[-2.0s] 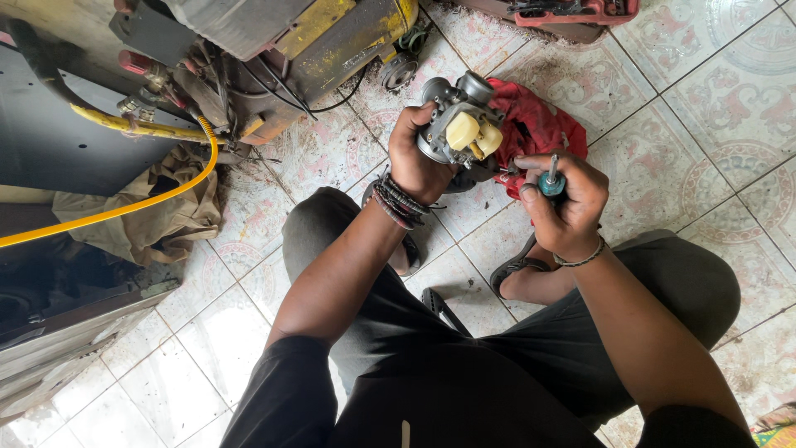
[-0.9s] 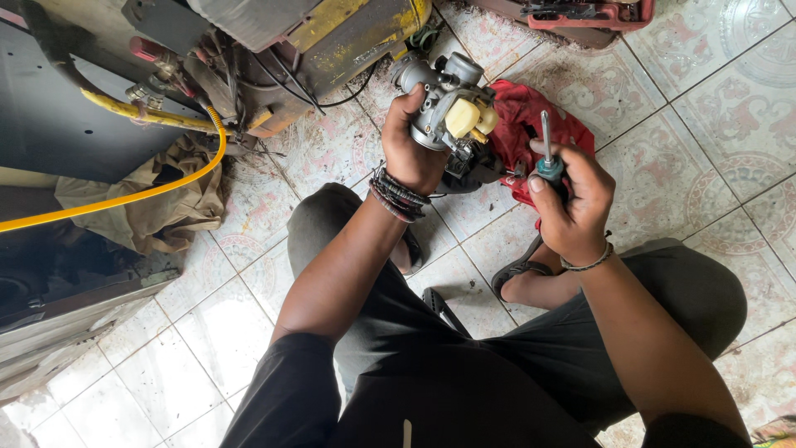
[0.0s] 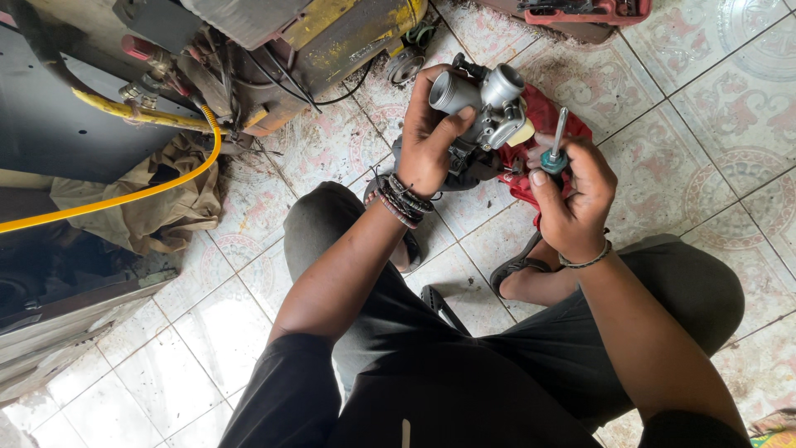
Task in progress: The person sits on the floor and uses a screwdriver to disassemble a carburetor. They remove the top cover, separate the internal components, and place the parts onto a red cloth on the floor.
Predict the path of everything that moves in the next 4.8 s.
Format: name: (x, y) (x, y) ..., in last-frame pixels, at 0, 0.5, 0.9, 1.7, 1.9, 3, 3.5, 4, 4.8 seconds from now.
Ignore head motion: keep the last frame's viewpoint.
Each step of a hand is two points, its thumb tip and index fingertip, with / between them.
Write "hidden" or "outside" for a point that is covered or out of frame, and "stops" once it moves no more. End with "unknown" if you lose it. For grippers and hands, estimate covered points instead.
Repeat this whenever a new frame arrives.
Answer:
silver carburetor with cream floats: (485, 106) (500, 112) (518, 120) (540, 125) (537, 123) (519, 126) (526, 127) (523, 126) (515, 126)
screwdriver with black and teal handle: (553, 158) (538, 157) (558, 148) (583, 135) (577, 131) (593, 135) (607, 129) (606, 126) (592, 126)
left hand: (470, 111)/(457, 76) (504, 127)/(479, 97) (507, 161)/(501, 116) (533, 153)/(503, 95) (535, 156)/(498, 91) (476, 110)/(488, 112) (503, 131)/(502, 106) (493, 116)/(497, 105) (487, 113)/(493, 106)
right hand: (538, 169)/(540, 141) (523, 169)/(529, 127) (553, 166)/(551, 136) (585, 140)/(570, 133) (578, 135)/(562, 133) (558, 145)/(570, 128) (575, 136)/(586, 119) (573, 132)/(583, 114) (563, 132)/(569, 118)

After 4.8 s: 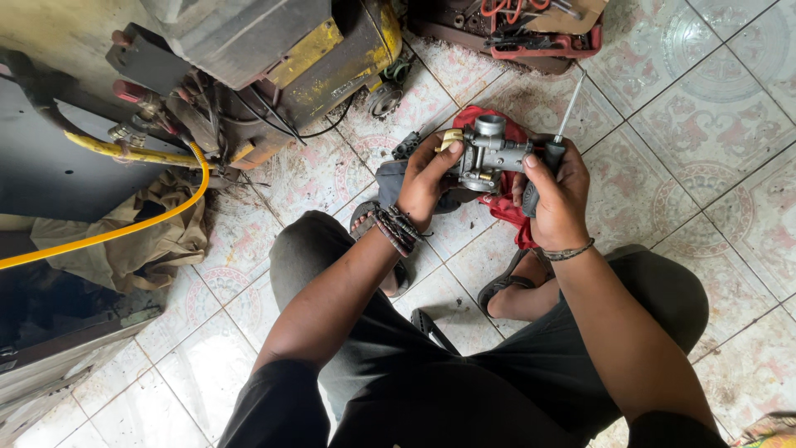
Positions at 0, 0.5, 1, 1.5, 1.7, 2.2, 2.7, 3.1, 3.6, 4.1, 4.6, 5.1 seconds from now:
silver carburetor with cream floats: (485, 153) (481, 154) (483, 156) (483, 155) (483, 154) (485, 156) (486, 155) (483, 155) (485, 155) (480, 161) (466, 184) (468, 184)
screwdriver with black and teal handle: (553, 151) (549, 155) (546, 154) (546, 154) (545, 153) (548, 157) (551, 153) (546, 154) (547, 153) (538, 158) (525, 177) (523, 184)
left hand: (459, 142)/(465, 135) (458, 143)/(464, 134) (457, 144)/(464, 135) (459, 142)/(466, 134) (459, 141)/(465, 135) (463, 140)/(469, 135) (462, 142)/(469, 136) (470, 144)/(470, 133) (469, 141)/(469, 132) (463, 141)/(461, 137) (448, 170)/(449, 174) (453, 171)/(452, 176)
right hand: (528, 156)/(533, 143) (524, 159)/(530, 142) (520, 163)/(530, 144) (520, 161)/(529, 143) (520, 159)/(527, 143) (523, 159)/(531, 144) (525, 159)/(533, 143) (520, 161)/(528, 144) (520, 159)/(529, 143) (512, 169)/(522, 150) (528, 169)/(520, 170) (514, 183)/(513, 182)

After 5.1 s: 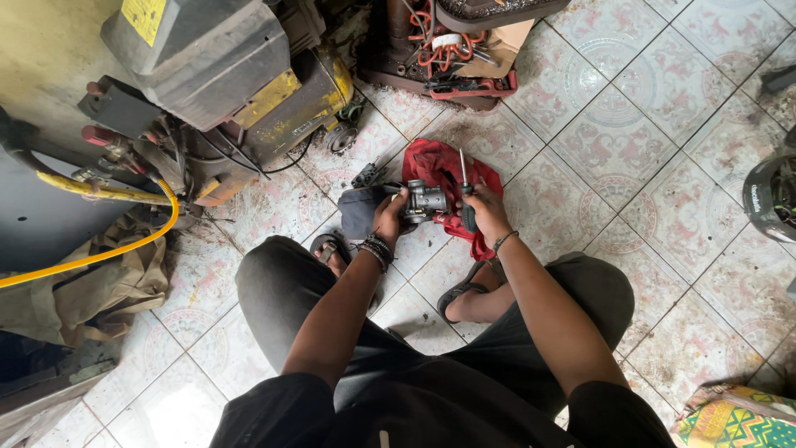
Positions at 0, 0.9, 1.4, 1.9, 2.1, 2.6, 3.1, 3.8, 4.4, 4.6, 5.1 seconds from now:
silver carburetor with cream floats: (422, 200) (420, 208) (423, 212) (421, 215) (421, 216) (422, 216) (413, 209) (397, 221) (394, 218) stops
screwdriver with black and teal handle: (468, 197) (455, 200) (464, 211) (460, 216) (459, 218) (461, 215) (460, 211) (468, 201) (422, 210) (421, 209) (422, 216)
left hand: (408, 189)/(407, 195) (412, 198)/(407, 199) (402, 199)/(406, 200) (398, 203)/(404, 201) (400, 206)/(405, 199) (408, 213)/(404, 195) (405, 204)/(401, 198) (388, 210)/(374, 219) (381, 216)/(366, 223) (368, 218)/(354, 227) (370, 221)/(356, 229)
right hand: (460, 196)/(459, 195) (439, 208)/(446, 194) (447, 213)/(452, 198) (444, 219)/(450, 202) (444, 222)/(449, 202) (447, 221)/(451, 198) (454, 200)/(452, 196) (464, 206)/(470, 195) (418, 217)/(421, 209) (416, 219)/(420, 214) (435, 218)/(429, 218)

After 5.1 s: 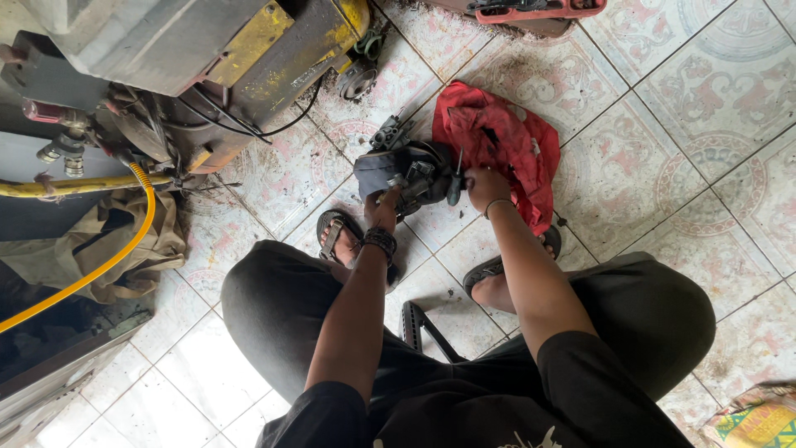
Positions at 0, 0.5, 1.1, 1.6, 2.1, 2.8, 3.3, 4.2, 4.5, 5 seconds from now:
silver carburetor with cream floats: (417, 184) (424, 184) (425, 184) (429, 185) (454, 198) (451, 203) (453, 208) (367, 181) stops
dark tool pouch: (392, 171) (392, 171) (392, 171) (392, 171) (392, 171) (392, 171) (392, 171) (400, 181) (404, 185) (410, 184)
thin metal rod tool: hidden hidden hidden (480, 180) (468, 206) (435, 211) (439, 213) (370, 194) (364, 192) (358, 191)
left hand: (392, 185)/(377, 190) (409, 191)/(393, 194) (414, 191)/(397, 193) (416, 185)/(401, 187) (436, 189)/(447, 184) (436, 191)/(442, 187) (443, 190)/(447, 186) (347, 177)/(353, 169) stops
right hand: (471, 180)/(464, 178) (466, 190)/(468, 185) (475, 198)/(477, 190) (494, 191)/(493, 181) (469, 211)/(467, 194) (537, 159)/(557, 117) (479, 205)/(491, 188) (418, 178)/(416, 150) (408, 195)/(407, 167) (426, 198)/(437, 191)

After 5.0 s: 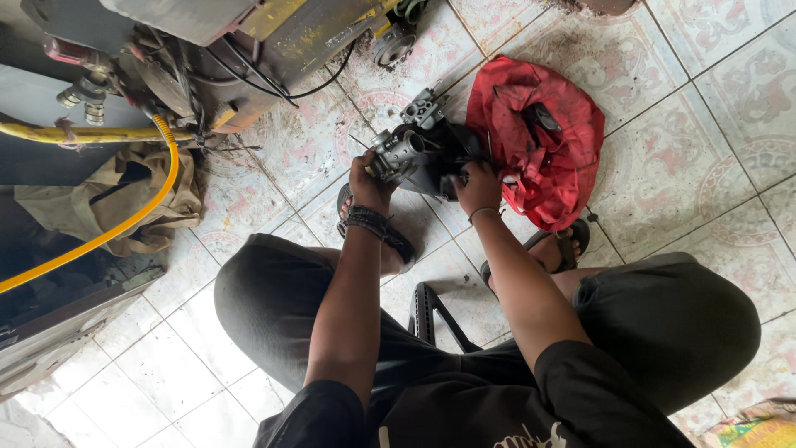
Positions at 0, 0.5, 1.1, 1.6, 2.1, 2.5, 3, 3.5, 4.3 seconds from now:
silver carburetor with cream floats: (396, 154) (416, 149) (423, 172) (422, 188) (379, 169) (372, 162) (380, 168) (381, 168) (388, 171)
dark tool pouch: (438, 158) (438, 158) (438, 158) (416, 157) (426, 170) (426, 173) (429, 170) stops
square metal carburetor cover: (450, 187) (488, 206) (517, 211) stops
thin metal rod tool: (386, 162) hidden hidden hidden (375, 178) (371, 174) (378, 173) (382, 176) (386, 178)
left hand: (373, 149)/(382, 138) (393, 147)/(402, 143) (406, 165)/(410, 159) (407, 181)/(411, 175) (362, 158)/(364, 160) (353, 161)/(356, 154) (360, 162)/(367, 152) (359, 163)/(367, 152) (365, 169)/(374, 162)
right hand: (452, 176)/(464, 170) (495, 197)/(496, 198) (527, 203)/(530, 200) (443, 168)/(446, 132) (429, 216)/(432, 213) (428, 219)/(438, 222) (455, 189)/(458, 176) (416, 218)/(425, 219) (450, 199)/(449, 179)

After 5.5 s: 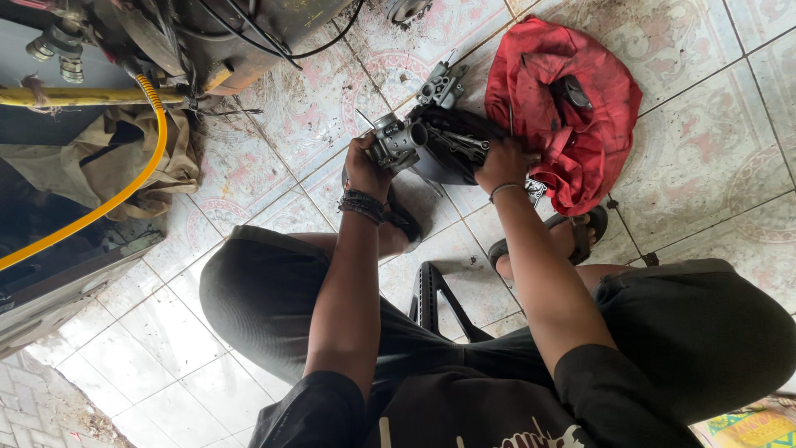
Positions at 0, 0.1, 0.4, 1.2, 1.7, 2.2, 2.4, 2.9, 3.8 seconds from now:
silver carburetor with cream floats: (397, 142) (398, 141) (404, 140) (392, 140) (386, 137) (382, 134) (388, 132) (412, 132) (418, 136)
dark tool pouch: (454, 146) (456, 146) (458, 148) (447, 155) (443, 155) (441, 156) (437, 158) (445, 174) (445, 174)
thin metal rod tool: (394, 149) (395, 150) (400, 147) (396, 150) (392, 147) (390, 143) (396, 141) (417, 144) (421, 146)
left hand: (373, 133)/(389, 126) (375, 132)/(390, 126) (380, 135)/(392, 130) (367, 135)/(378, 125) (360, 138)/(371, 126) (355, 132)/(364, 123) (361, 132)/(370, 121) (388, 125)/(400, 113) (391, 134)/(412, 112)
right hand: (477, 167)/(489, 151) (483, 166)/(493, 149) (476, 175)/(486, 158) (410, 196)/(392, 171) (395, 193)/(392, 170) (425, 203)/(464, 150) (412, 190)/(460, 157) (481, 150)/(499, 129) (469, 67)/(455, 62)

